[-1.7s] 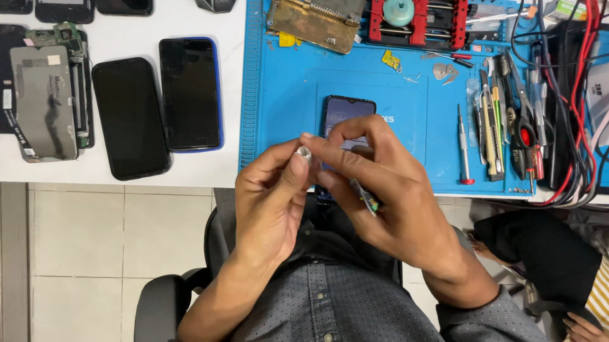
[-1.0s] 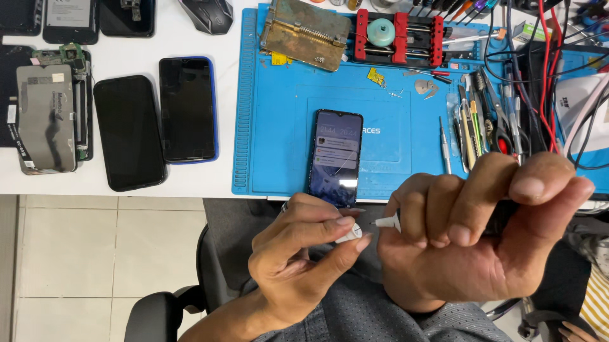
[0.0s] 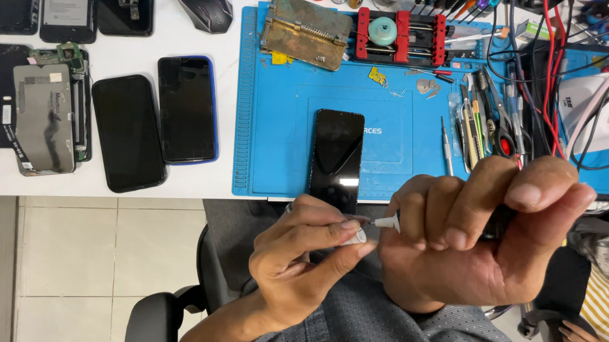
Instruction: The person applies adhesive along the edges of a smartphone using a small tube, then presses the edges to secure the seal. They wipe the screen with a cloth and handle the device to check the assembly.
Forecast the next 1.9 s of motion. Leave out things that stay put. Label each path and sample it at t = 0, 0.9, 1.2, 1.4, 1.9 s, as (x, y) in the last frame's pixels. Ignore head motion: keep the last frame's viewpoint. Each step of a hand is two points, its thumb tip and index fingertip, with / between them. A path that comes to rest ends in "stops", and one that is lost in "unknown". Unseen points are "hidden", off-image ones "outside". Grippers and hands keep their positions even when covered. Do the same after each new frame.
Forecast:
black smartphone with teardrop notch: (336, 160) (336, 160) (338, 164) (336, 163) (366, 186)
small black adhesive tube: (452, 221) (443, 110) (419, 113) stops
small white tube cap: (355, 236) (423, 166) (442, 146) (442, 146) hidden
left hand: (371, 253)/(355, 237) (331, 188)/(295, 160) (342, 200)/(295, 155) (342, 203)/(291, 153) (331, 217)/(317, 196)
right hand: (587, 209)/(518, 211) (422, 111)/(429, 95) (347, 156)/(364, 93) (334, 165)/(343, 87) (415, 190)/(431, 114)

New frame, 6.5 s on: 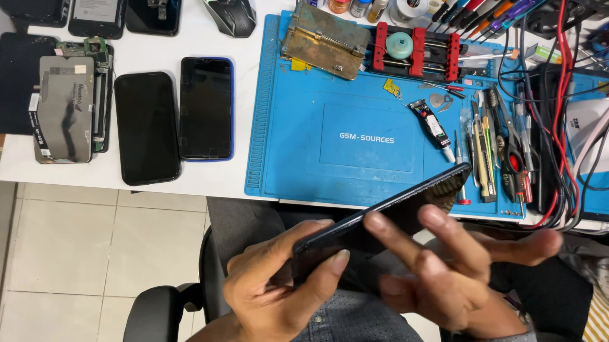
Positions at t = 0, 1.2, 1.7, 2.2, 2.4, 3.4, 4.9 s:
black smartphone with teardrop notch: (376, 223) (375, 216) (366, 225) (361, 224) (361, 221) (343, 233) (317, 244)
left hand: (343, 258)/(320, 229) (338, 253)/(324, 226) (331, 256)/(310, 226) (326, 259)/(300, 231) (324, 255)/(301, 231) (304, 269)/(281, 239) (282, 283)/(273, 259)
right hand: (405, 296)/(407, 264) (361, 312)/(361, 272) (377, 314)/(397, 257) (417, 300)/(446, 240) (363, 322)/(376, 274) (454, 272)/(495, 207) (411, 273)/(456, 244)

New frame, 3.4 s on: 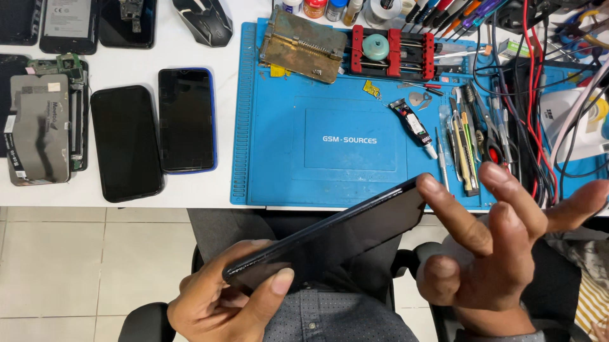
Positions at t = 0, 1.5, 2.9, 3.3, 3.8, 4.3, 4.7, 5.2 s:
black smartphone with teardrop notch: (328, 237) (306, 249) (331, 200) (321, 222) (342, 232) (343, 238) (341, 240) (314, 235)
left hand: (291, 276)/(267, 247) (272, 291)/(262, 267) (314, 268)/(303, 202) (330, 252)/(306, 209) (342, 272)/(325, 222) (340, 276)/(324, 225) (337, 277)/(319, 227) (246, 217)/(330, 195)
right hand: (438, 269)/(473, 203) (397, 273)/(437, 242) (470, 184)/(518, 116) (430, 227)/(492, 172) (341, 294)/(377, 247) (375, 289)/(406, 235) (350, 304)/(372, 259) (596, 310)/(541, 193)

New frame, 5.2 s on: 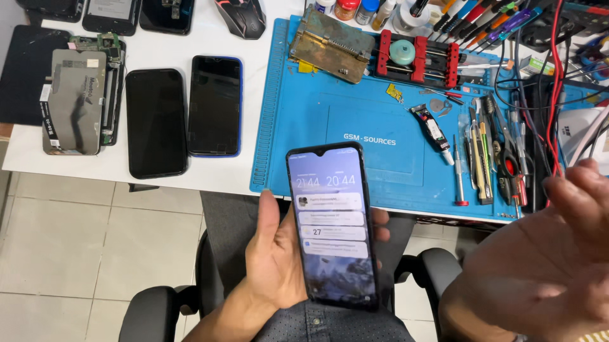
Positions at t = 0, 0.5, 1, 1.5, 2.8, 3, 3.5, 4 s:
black smartphone with teardrop notch: (333, 224) (334, 224) (341, 229) (345, 239) (340, 243) (335, 249) (335, 259) (336, 270)
left hand: (269, 202)/(350, 187) (286, 207)/(363, 202) (297, 225)/(368, 214) (307, 247)/(348, 224) (298, 228)/(369, 225) (291, 236)/(367, 228) (291, 259)/(350, 210) (289, 274)/(346, 220)
right hand: outside/(564, 194) (589, 276)/(544, 186) (389, 275)/(435, 224) (339, 291)/(356, 252) (469, 329)/(465, 268) (437, 284)/(443, 214) (387, 268)/(454, 233) (441, 298)/(539, 267)

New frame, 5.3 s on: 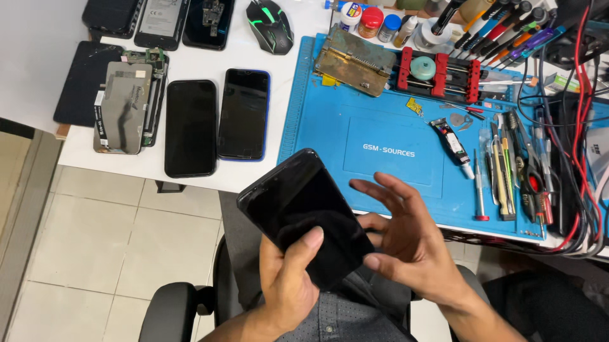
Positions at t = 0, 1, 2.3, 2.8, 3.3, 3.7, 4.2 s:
black smartphone with teardrop notch: (306, 219) (366, 234) (368, 235) (364, 235) (361, 232) (363, 233) (359, 238)
left hand: (316, 240)/(310, 217) (340, 255)/(311, 241) (334, 260)/(306, 251) (337, 260)/(302, 250) (334, 261)/(301, 247) (333, 258)/(308, 242) (327, 260)/(295, 247)
right hand: (370, 263)/(382, 180) (345, 335)/(362, 281) (366, 305)/(404, 304) (400, 292)/(415, 271) (402, 285)/(402, 278) (356, 299)/(360, 272) (383, 323)/(381, 278)

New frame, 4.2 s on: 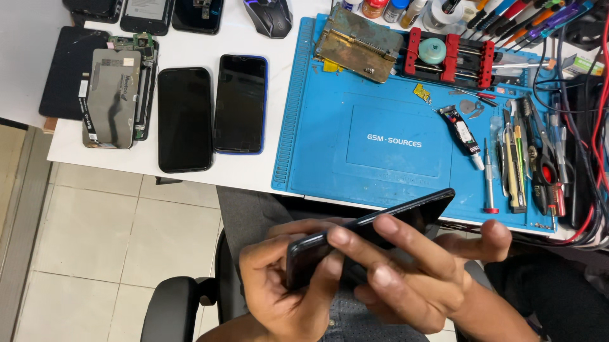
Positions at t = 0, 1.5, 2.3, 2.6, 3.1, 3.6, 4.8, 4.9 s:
black smartphone with teardrop notch: (367, 239) (343, 244) (316, 238) (335, 226) (352, 232) (325, 232) (387, 265) (384, 263)
left hand: (333, 262)/(298, 249) (305, 272)/(255, 260) (278, 264)/(232, 251) (312, 242)/(280, 226) (335, 255)/(306, 221) (282, 248)/(251, 232) (382, 284)/(375, 211) (381, 266)/(375, 218)
right hand: (391, 324)/(389, 276) (381, 297)/(404, 276) (410, 258)/(459, 222) (367, 304)/(374, 241) outside/(327, 287) (471, 291)/(490, 212) (398, 248)/(409, 175) (417, 247)/(444, 193)

